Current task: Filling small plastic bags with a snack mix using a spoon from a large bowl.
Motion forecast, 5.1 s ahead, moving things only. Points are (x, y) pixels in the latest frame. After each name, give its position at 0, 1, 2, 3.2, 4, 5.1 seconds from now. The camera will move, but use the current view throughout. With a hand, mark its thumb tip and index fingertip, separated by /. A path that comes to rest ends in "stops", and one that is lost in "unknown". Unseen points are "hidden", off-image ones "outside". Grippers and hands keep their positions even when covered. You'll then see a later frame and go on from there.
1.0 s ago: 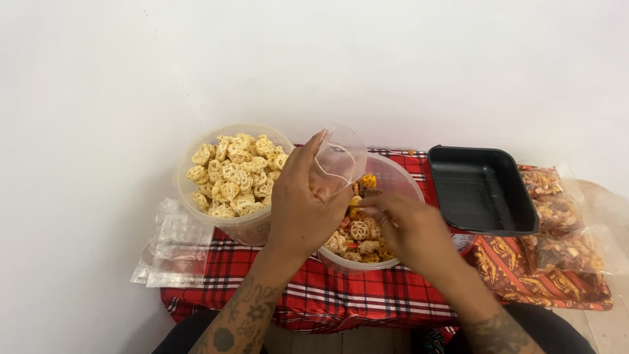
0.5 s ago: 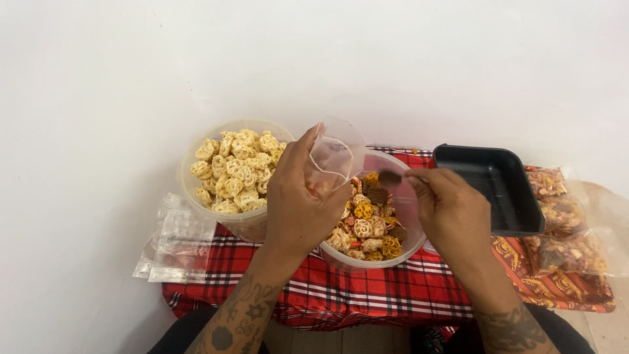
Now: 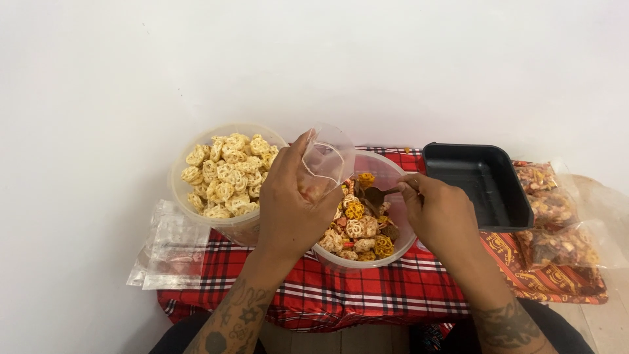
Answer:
small clear plastic bag: (323, 162) (334, 189) (328, 185) (324, 185) (324, 187) (320, 189)
metal spoon: (387, 192) (405, 183) (371, 181) (369, 178) (363, 181) (374, 188)
left hand: (338, 180)/(312, 134) (346, 210)/(327, 177) (338, 208)/(317, 179) (330, 207)/(310, 179) (329, 208)/(310, 182) (323, 211)/(309, 181)
right hand: (406, 185)/(404, 186) (443, 166)/(434, 169) (383, 176)/(376, 180) (395, 170)/(390, 172) (380, 178)/(372, 177) (392, 179)/(384, 178)

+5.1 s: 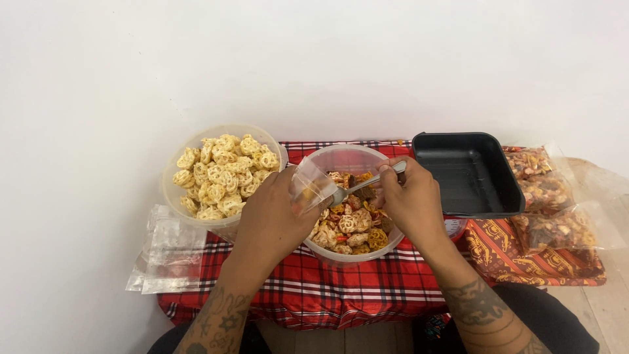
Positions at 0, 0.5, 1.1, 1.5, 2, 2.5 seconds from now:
metal spoon: (365, 183) (374, 175) (348, 187) (358, 176) (348, 174) (354, 172)
right hand: (382, 173)/(374, 172) (405, 162)/(395, 158) (362, 179)/(357, 179) (381, 170)/(373, 169) (364, 177)/(360, 174) (377, 164)/(371, 167)

